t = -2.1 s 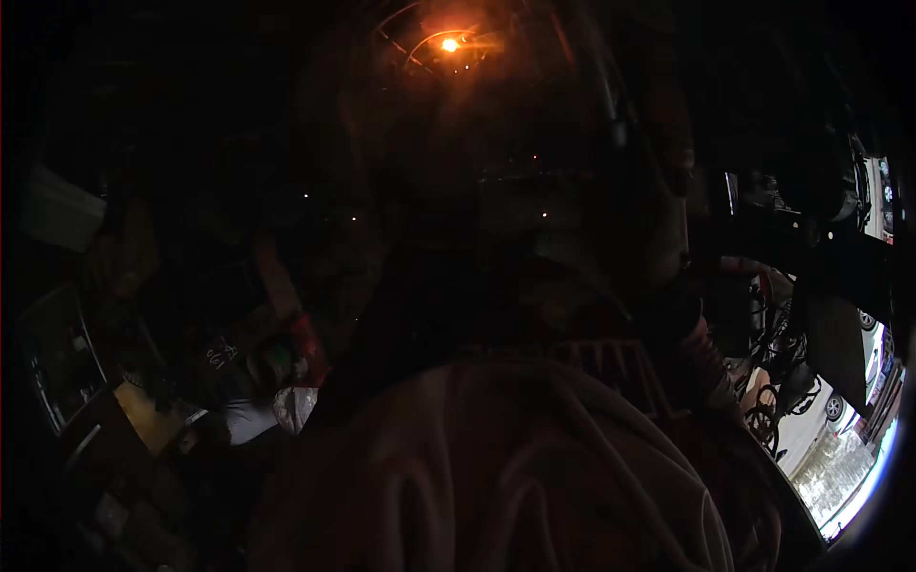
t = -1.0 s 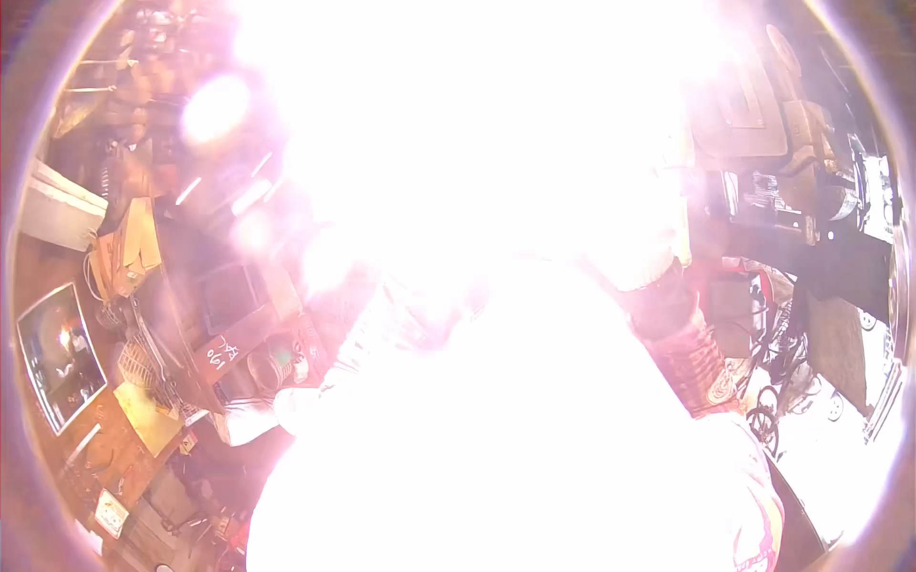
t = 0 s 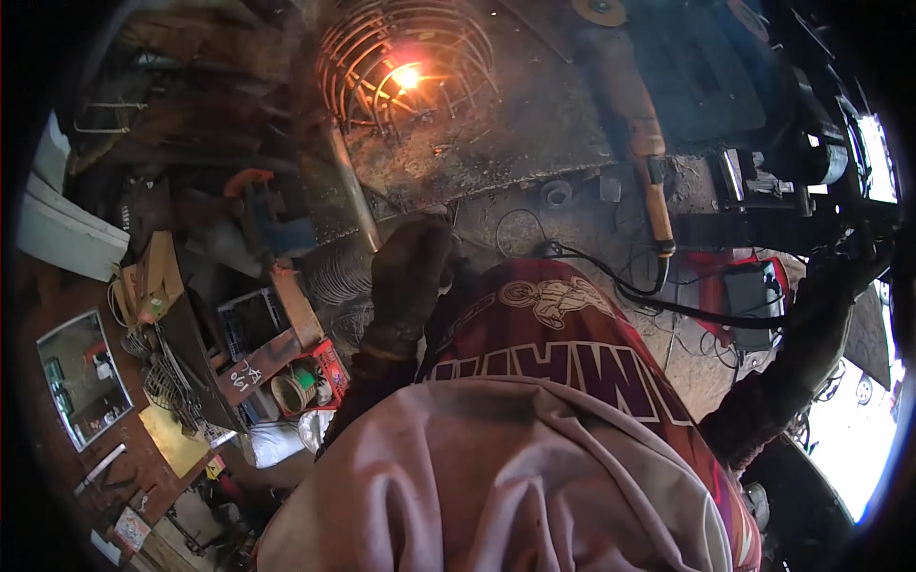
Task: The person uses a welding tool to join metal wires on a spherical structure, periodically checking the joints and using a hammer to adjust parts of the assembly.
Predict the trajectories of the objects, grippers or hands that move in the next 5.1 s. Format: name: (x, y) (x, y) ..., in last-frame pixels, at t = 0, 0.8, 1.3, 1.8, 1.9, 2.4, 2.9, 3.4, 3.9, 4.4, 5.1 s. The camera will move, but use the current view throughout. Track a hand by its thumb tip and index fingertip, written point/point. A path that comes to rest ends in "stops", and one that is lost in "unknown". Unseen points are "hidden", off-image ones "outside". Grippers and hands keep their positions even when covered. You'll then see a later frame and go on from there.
spherical metal wire cage: (408, 64) (408, 64) (408, 64) (408, 64) (408, 64) (398, 81) (399, 85) stops
welding torch with black cable: (856, 236) (820, 193) (794, 185) (799, 199) stops
left hand: (440, 233)/(446, 232) (451, 273)/(438, 279) (470, 280)/(462, 277) (411, 179)/(420, 167) (391, 163)/(403, 151) (394, 138)/(410, 130) (395, 137)/(402, 132) (397, 137)/(407, 134) (401, 137)/(418, 129) (416, 150)/(416, 122) (395, 134)/(409, 122)
right hand: (830, 265)/(840, 244) (829, 225)/(828, 210) (807, 194)/(802, 180) (676, 211)/(701, 168) (558, 177)/(590, 125) (442, 123)/(478, 84) (438, 124)/(460, 96) (441, 124)/(464, 103) (455, 116)/(462, 96) (444, 122)/(460, 103) (447, 126)/(460, 101)

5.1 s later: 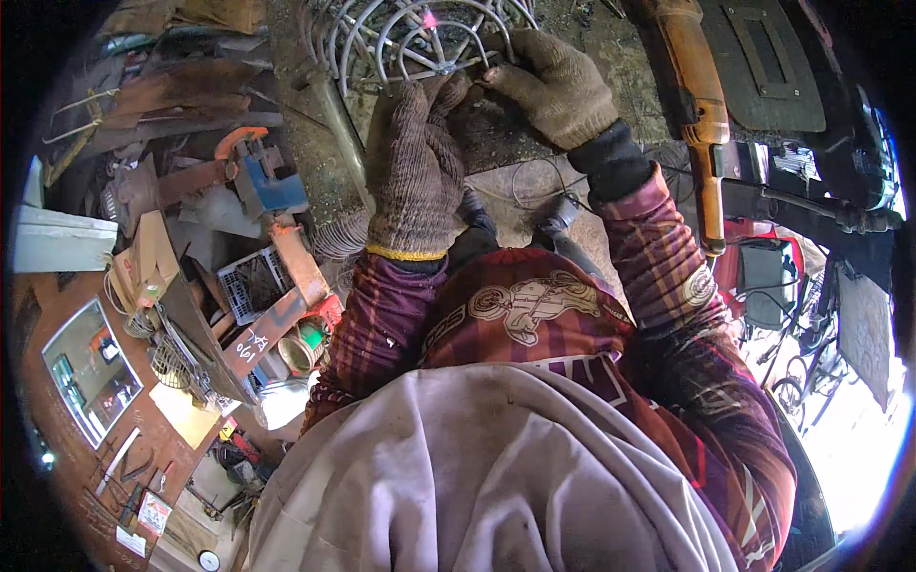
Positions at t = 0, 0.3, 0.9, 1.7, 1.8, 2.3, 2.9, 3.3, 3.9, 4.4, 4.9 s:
spherical metal wire cage: (418, 31) (420, 29) (421, 30) (421, 10) (423, 11) (420, 11) (418, 3) stops
left hand: (417, 90)/(433, 74) (410, 92)/(437, 82) (414, 102)/(428, 93) (380, 84)/(395, 72) (383, 85)/(395, 73) (363, 91)/(379, 71) (350, 142)/(332, 117) (377, 141)/(349, 112) (362, 126)/(328, 103) (365, 127)/(331, 103) (326, 131)/(327, 101)
right hand: (483, 81)/(498, 48) (483, 81)/(500, 44) (500, 96)/(515, 42) (518, 50)/(497, 49) (516, 48)/(492, 50) (511, 56)/(496, 48) (586, 113)/(561, 98) (554, 117)/(548, 106) (516, 134)/(528, 104) (501, 141)/(525, 104) (514, 138)/(557, 118)

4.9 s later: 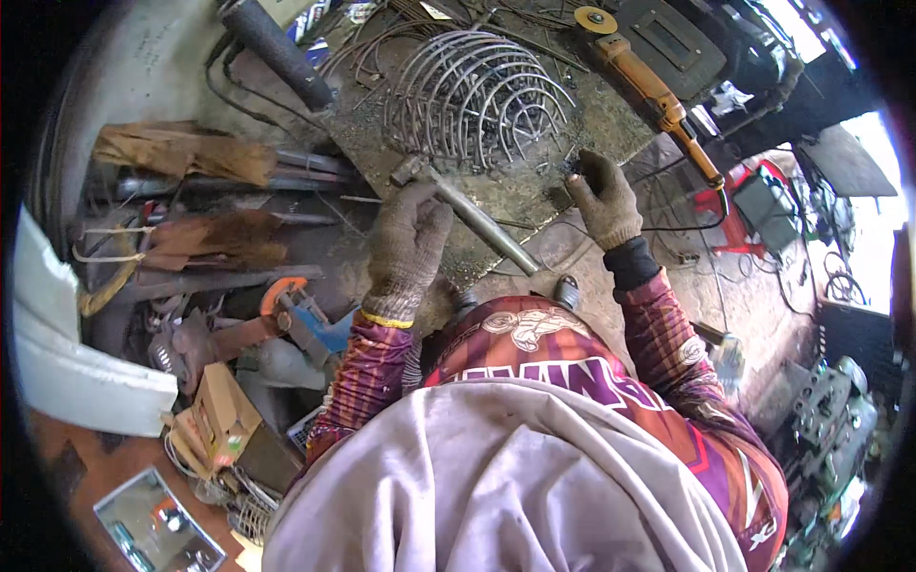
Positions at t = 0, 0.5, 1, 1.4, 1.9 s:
spherical metal wire cage: (477, 100) (487, 104) (477, 104) (490, 43) (463, 93)
left hand: (448, 208)/(434, 188) (423, 66)/(394, 53) (437, 35)/(423, 48) outside/(416, 2) (361, 125)/(393, 103)
right hand: (570, 179)/(585, 157) (523, 172)/(515, 170) (502, 169)/(488, 168) (549, 152)/(515, 140) (582, 140)/(536, 131)

